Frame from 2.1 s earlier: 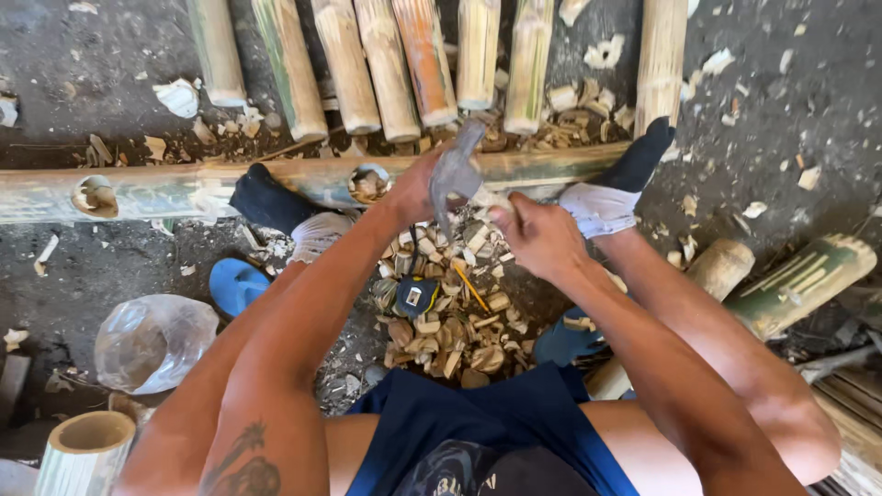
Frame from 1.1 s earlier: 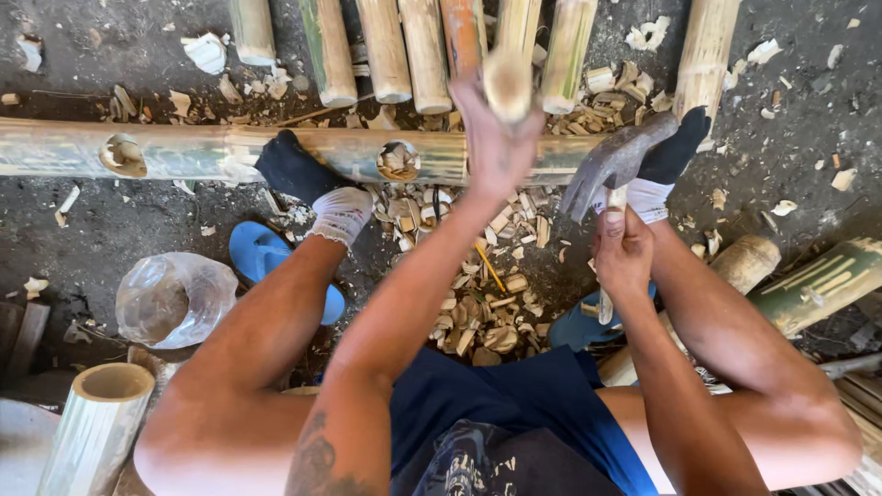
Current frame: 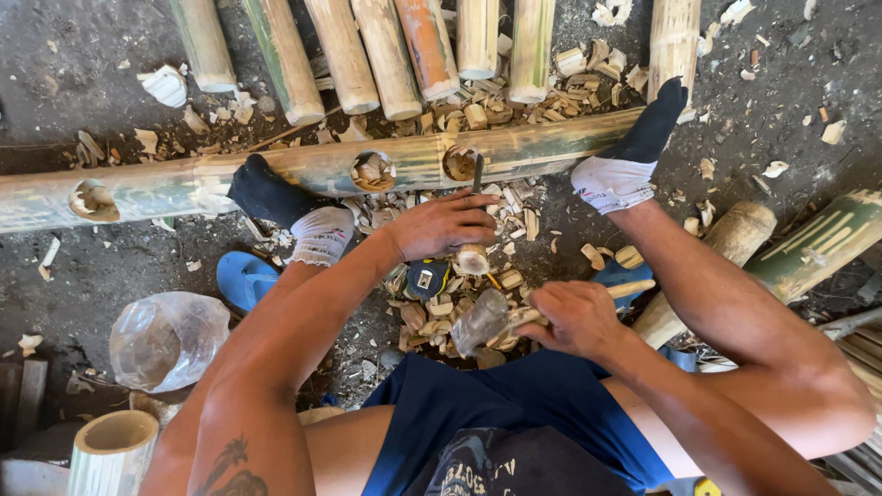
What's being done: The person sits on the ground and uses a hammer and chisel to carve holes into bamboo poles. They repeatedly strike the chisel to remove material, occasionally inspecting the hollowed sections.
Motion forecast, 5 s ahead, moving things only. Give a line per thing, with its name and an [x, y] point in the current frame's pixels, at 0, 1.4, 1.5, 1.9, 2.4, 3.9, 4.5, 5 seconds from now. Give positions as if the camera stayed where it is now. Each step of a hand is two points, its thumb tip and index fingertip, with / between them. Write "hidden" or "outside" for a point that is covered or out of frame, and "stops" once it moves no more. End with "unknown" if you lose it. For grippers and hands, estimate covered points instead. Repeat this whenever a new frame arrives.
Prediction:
claw hammer with wooden handle: [515, 317] [514, 280] [509, 278] [507, 299] [540, 264] [544, 285] [548, 230] [547, 198]
wooden-handled chisel: [474, 227] [481, 216] [483, 215] [486, 213] [489, 198] [501, 206] [485, 177] [498, 200]
left hand: [467, 250]/[496, 238] [476, 229]/[505, 209] [468, 244]/[503, 220] [477, 243]/[503, 209] [488, 223]/[508, 183] [497, 238]/[523, 202] [493, 205]/[504, 163] [489, 231]/[519, 203]
right hand: [512, 318]/[540, 300] [518, 289]/[538, 276] [516, 296]/[543, 287] [513, 310]/[540, 297] [533, 256]/[539, 242] [531, 272]/[544, 272] [543, 246]/[549, 240] [549, 217]/[553, 227]

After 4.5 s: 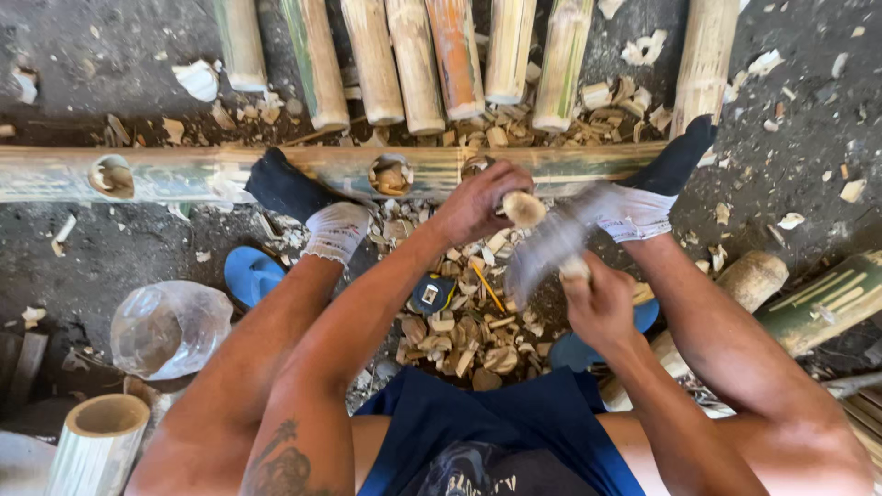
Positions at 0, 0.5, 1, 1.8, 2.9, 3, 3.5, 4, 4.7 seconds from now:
claw hammer with wooden handle: [569, 259] [569, 226] [579, 277] [501, 280] [555, 145] [514, 119] [520, 78] [609, 131] [546, 103]
wooden-handled chisel: [510, 200] [518, 223] [476, 239] [471, 205] [478, 120] [481, 121] [488, 96] [458, 68] [482, 91]
left hand: [514, 228]/[531, 189] [506, 252]/[540, 228] [472, 266]/[500, 248] [478, 248]/[490, 219] [488, 149]/[496, 110] [494, 137]/[499, 103] [498, 116]/[496, 88] [482, 87]/[464, 46] [518, 106]/[507, 70]
right hand: [563, 274]/[568, 269] [570, 246]/[572, 255] [575, 293]/[580, 305] [499, 307]/[537, 304] [543, 150]/[551, 127] [524, 147]/[530, 147] [528, 104]/[543, 121] [612, 165]/[600, 179] [559, 127]/[563, 114]

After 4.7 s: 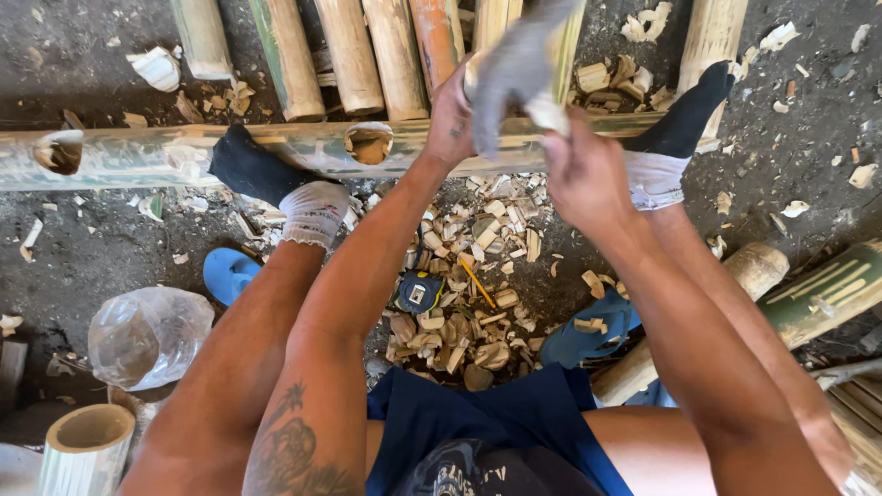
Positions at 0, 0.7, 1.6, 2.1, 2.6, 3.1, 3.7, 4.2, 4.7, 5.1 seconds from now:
claw hammer with wooden handle: [540, 105] [578, 16] [558, 101] [615, 140] [554, 124] [524, 84] [602, 20] [683, 192] [569, 106] [618, 126]
wooden-handled chisel: [474, 88] [479, 84] [488, 196] [464, 90] [482, 106] [476, 97] [487, 88] [483, 86] [517, 186] [462, 101]
left hand: [513, 104]/[500, 66] [501, 95]/[493, 66] [509, 209]/[509, 187] [482, 105]/[483, 77] [511, 137]/[518, 76] [488, 109]/[494, 78] [494, 108]/[491, 50] [495, 108]/[498, 67] [517, 193]/[532, 167] [484, 123]/[484, 95]
right hand: [554, 132]/[558, 115] [577, 57]/[573, 15] [566, 130]/[571, 147] [613, 170]/[604, 182] [557, 149]/[565, 137] [527, 106]/[545, 125] [622, 79]/[616, 62] [693, 8]/[659, 30] [573, 134]/[572, 129] [616, 160]/[612, 176]

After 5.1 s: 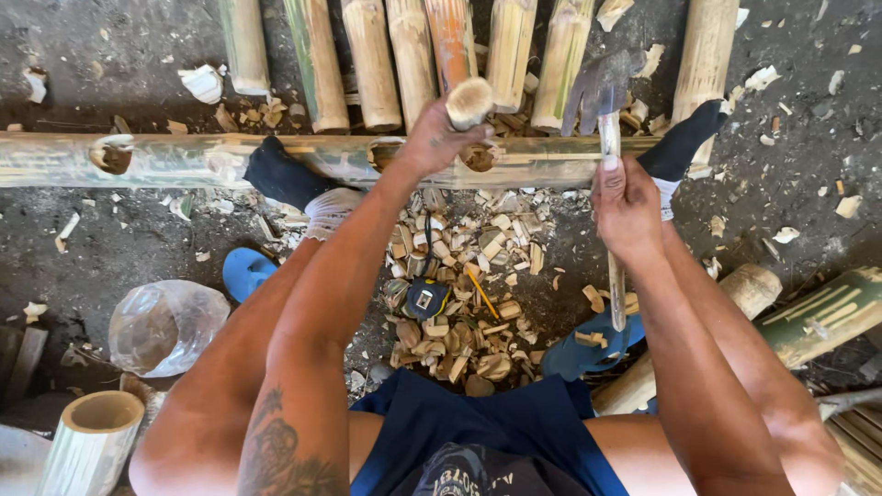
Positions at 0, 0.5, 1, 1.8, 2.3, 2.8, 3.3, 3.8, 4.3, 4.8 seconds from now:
claw hammer with wooden handle: [609, 135] [553, 135] [529, 73] [530, 65] outside [576, 136] [602, 185] [533, 128] [517, 108] [508, 97]
wooden-handled chisel: [470, 113] [477, 129] [497, 97] [501, 125] [476, 81] [456, 109] [482, 116] [479, 106] [492, 117] [489, 115]
left hand: [489, 133]/[489, 108] [487, 150]/[499, 115] [507, 122]/[503, 100] [515, 149]/[521, 120] [498, 106]/[494, 85] [488, 139]/[470, 93] [511, 126]/[497, 97] [520, 123]/[493, 70] [530, 122]/[504, 81] [519, 128]/[498, 97]
right hand: [607, 164]/[604, 181] [556, 160]/[560, 163] [538, 94]/[558, 117] [538, 90]/[555, 113] [606, 32]/[602, 45] [584, 166]/[590, 175] [604, 217]/[611, 232] [544, 149]/[569, 155] [530, 128]/[560, 148] [521, 119]/[555, 122]

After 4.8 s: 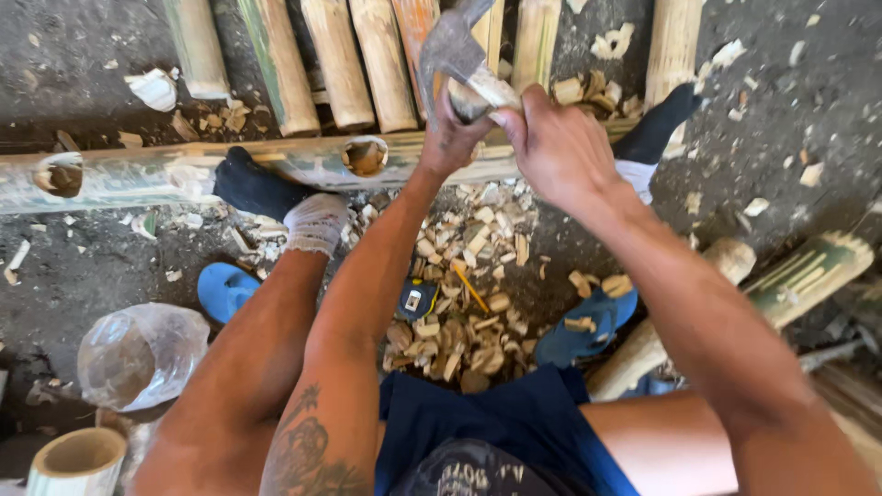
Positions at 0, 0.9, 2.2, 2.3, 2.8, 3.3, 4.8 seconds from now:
claw hammer with wooden handle: [489, 85] [566, 57] [498, 251] [498, 251] [498, 251] [498, 251] [539, 250]
wooden-handled chisel: [466, 105] [441, 108] [434, 218] [432, 228] [416, 223] [419, 259] [419, 259]
long bamboo pole with carved holes: [318, 163] [318, 163] [327, 171] [331, 168] [328, 160] [328, 184] [328, 184]
short yellow-green bamboo tube: [535, 44] [535, 44] [535, 44] [535, 44] [535, 44] [536, 33] [540, 244]
left hand: [497, 117]/[473, 86] [465, 125]/[445, 89] [444, 241]/[438, 213] [443, 245]/[438, 214] [440, 217]/[432, 206] [479, 204]/[477, 192] [534, 164]/[467, 58]
right hand: [502, 108]/[535, 109] [571, 108]/[575, 120] [475, 185]/[472, 188] [476, 178]/[468, 182] [469, 171]/[460, 173] [515, 115]/[545, 98] [530, 249]/[534, 236]

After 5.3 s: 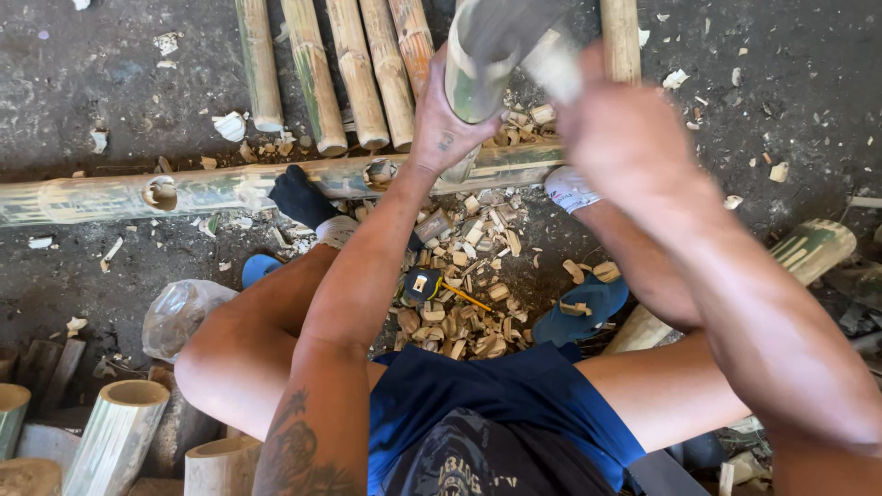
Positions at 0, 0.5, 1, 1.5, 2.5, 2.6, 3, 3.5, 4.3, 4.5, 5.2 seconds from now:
claw hammer with wooden handle: [549, 62] [523, 72] [529, 91] [499, 242] [498, 227] stops
long bamboo pole with carved holes: [345, 179] [345, 179] [345, 179] [345, 179] [345, 179] [345, 179] [345, 179] [345, 179] [343, 189] [339, 184] [316, 185]
short yellow-green bamboo tube: [473, 90] [463, 95] [458, 100] [472, 124] [482, 153] [498, 148] [492, 147] [545, 112] [513, 39] [485, 36] [485, 36]
left hand: [507, 121]/[458, 48] [500, 127]/[453, 61] [496, 136]/[458, 69] [516, 157]/[485, 75] [450, 130]/[487, 114] [488, 133]/[526, 123] [503, 149]/[536, 138] [647, 131]/[639, 92] [495, 190]/[483, 161] [487, 205]/[481, 153] [450, 217]/[452, 168]
right hand: [568, 107]/[593, 86] [554, 117]/[562, 100] [557, 139]/[556, 125] [503, 255]/[507, 252] [512, 150]/[503, 138] [552, 144]/[511, 143] [583, 164]/[538, 167] [782, 174]/[706, 133] [514, 117]/[537, 100] [499, 146]/[507, 120] [499, 211]/[492, 173]

